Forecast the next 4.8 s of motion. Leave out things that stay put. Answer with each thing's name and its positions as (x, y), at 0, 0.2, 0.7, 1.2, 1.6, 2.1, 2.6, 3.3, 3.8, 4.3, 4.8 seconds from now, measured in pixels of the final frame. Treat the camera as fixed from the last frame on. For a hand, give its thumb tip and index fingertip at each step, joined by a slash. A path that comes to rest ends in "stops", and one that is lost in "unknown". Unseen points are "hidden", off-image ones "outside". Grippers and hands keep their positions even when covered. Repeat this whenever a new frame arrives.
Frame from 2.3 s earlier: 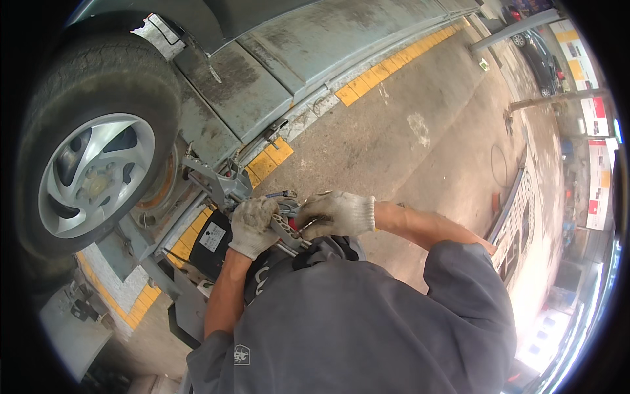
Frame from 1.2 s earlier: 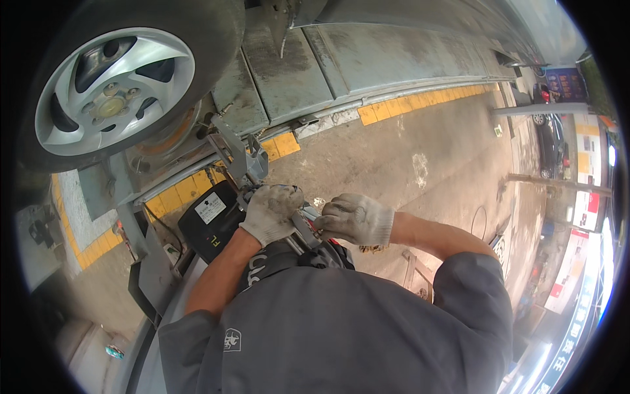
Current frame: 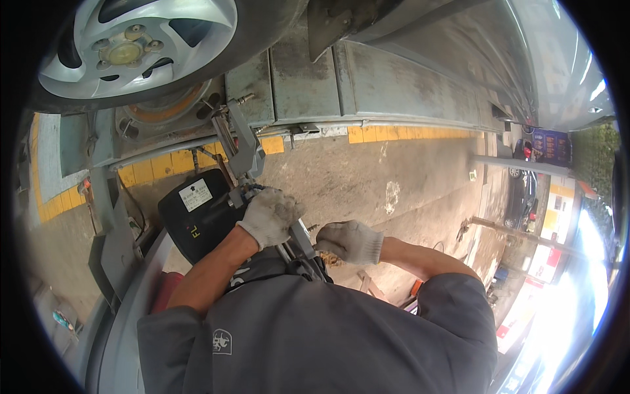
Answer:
wheel alignment clamp with black target board: (252, 193) (251, 193) (252, 192) (249, 190) (247, 189) (250, 189) (249, 190) (251, 188) (249, 189) (254, 187) (266, 190)
left hand: (290, 223)/(290, 216) (285, 216)/(285, 213) (287, 223)/(293, 210) (285, 224)/(288, 212) (284, 225)/(289, 209) (285, 225)/(289, 211) (285, 224)/(292, 210) (287, 224)/(290, 212) (286, 224)/(290, 210) (286, 226)/(291, 211) (281, 218)/(278, 209)
right hand: (318, 250)/(316, 246) (313, 240)/(318, 248) (319, 232)/(328, 260) (315, 237)/(315, 249) (319, 250)/(313, 249) (314, 232)/(318, 253) (307, 238)/(312, 257) (315, 250)/(310, 243) (308, 243)/(309, 243) (334, 219)/(322, 235) (306, 223)/(299, 237)

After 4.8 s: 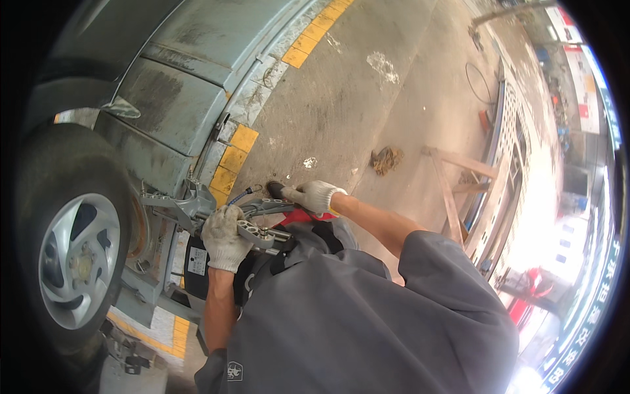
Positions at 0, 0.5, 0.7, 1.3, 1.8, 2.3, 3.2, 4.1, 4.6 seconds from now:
small metal clamp pin: hidden hidden hidden hidden (284, 195) (298, 167) (295, 188) hidden hidden
right hand: (285, 195)/(300, 204) (281, 200)/(290, 202) (284, 200)/(291, 201) (284, 194)/(286, 196) (287, 187)/(283, 189) (298, 148)/(294, 153) (295, 196)/(287, 192) (277, 195)/(292, 197) (281, 197)/(293, 202)

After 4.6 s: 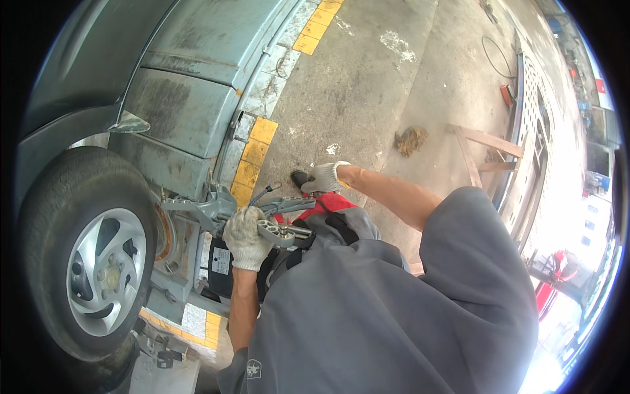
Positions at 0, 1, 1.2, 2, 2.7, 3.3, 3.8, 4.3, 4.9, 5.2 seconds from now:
wheel alignment clamp with black target board: (228, 217) (226, 219) (225, 217) (225, 219) (224, 218) (224, 218) (226, 221) (234, 218) (240, 217) (242, 206)
left hand: (270, 219)/(258, 217) (268, 221)/(262, 217) (267, 220)/(262, 216) (271, 218)/(262, 219) (269, 219)/(262, 216) (272, 218)/(263, 214) (272, 220)/(264, 210) (288, 217)/(270, 196) (288, 184)/(286, 172) (282, 175)/(284, 169)
right hand: (302, 190)/(315, 194) (307, 192)/(320, 195) (304, 190)/(321, 196) (304, 192)/(313, 196) (305, 195)/(313, 192) (303, 195)/(315, 199) (286, 188)/(289, 203) (278, 201)/(282, 206) (186, 230)/(188, 202) (190, 215)/(201, 192)

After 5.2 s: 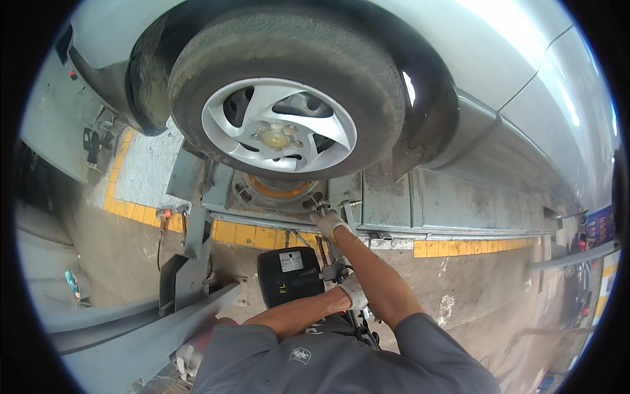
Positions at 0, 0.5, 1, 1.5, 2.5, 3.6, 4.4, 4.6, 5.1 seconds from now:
wheel alignment clamp with black target board: (333, 264) (332, 269) (314, 272) (289, 231) (296, 210) (290, 194) (288, 189) (277, 184) (291, 186)
left hand: (375, 289)/(375, 288) (377, 303)/(379, 296) outside (226, 244)/(255, 239) (255, 209)/(262, 214) (252, 189)/(262, 195) (256, 191)/(256, 193) (255, 188)/(252, 192) (259, 187)/(263, 194)
right hand: (309, 216)/(323, 221) (313, 214)/(320, 204) (395, 228)/(354, 229) (407, 188)/(355, 205) (360, 177)/(344, 201) (393, 160)/(349, 178) (394, 154)/(368, 162) (387, 133)/(339, 154) (410, 121)/(375, 117)

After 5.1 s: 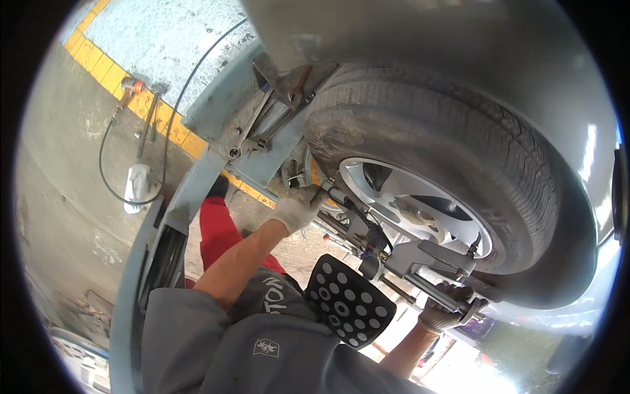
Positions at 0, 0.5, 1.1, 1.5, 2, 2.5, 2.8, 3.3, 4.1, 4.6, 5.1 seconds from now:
wheel alignment clamp with black target board: (384, 251) (393, 252) (397, 257) (400, 261) (399, 261) (385, 251) (382, 251) (414, 246) (406, 244) (390, 233) (376, 221)
left hand: (326, 195)/(318, 195) (333, 193)/(333, 211) (335, 199)/(336, 205) (336, 201)/(333, 206) (334, 201)/(334, 206) (321, 190)/(323, 201) (303, 182)/(306, 186) (364, 234)/(363, 198) (412, 227)/(416, 211) (438, 247)/(443, 225) (454, 257)/(439, 257)
right hand: (480, 303)/(473, 284) (484, 293)/(477, 278) (473, 298)/(486, 275) (454, 295)/(473, 278) (483, 302)/(474, 292) (481, 300)/(464, 290) (471, 310)/(460, 284) (470, 289)/(464, 274) (471, 285)/(459, 276) (400, 262)/(408, 258) (346, 202)/(327, 196)

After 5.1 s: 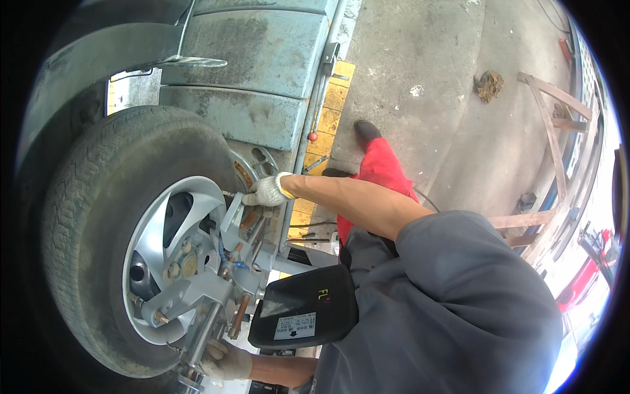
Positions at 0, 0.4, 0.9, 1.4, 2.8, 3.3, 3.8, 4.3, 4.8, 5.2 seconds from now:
wheel alignment clamp with black target board: (222, 281) (220, 282) (221, 282) (217, 291) (214, 291) (223, 293) (206, 301) (203, 312) (205, 311) (200, 336)
left hand: (195, 356)/(204, 353) (195, 358)/(209, 358) (197, 360)/(206, 356) (188, 373)/(184, 364) (171, 342)/(182, 336) (203, 363)/(196, 356) (208, 305)/(194, 312) (210, 318)/(189, 317) (211, 316)/(190, 314) (212, 310)/(190, 308)
right hand: (242, 203)/(252, 209) (241, 205)/(249, 212) (249, 208)/(256, 203) (237, 211)/(246, 217) (245, 224)/(247, 229) (244, 209)/(256, 208) (181, 283)/(192, 261) (152, 277)/(184, 283) (161, 288)/(191, 278) (173, 364)/(145, 338)

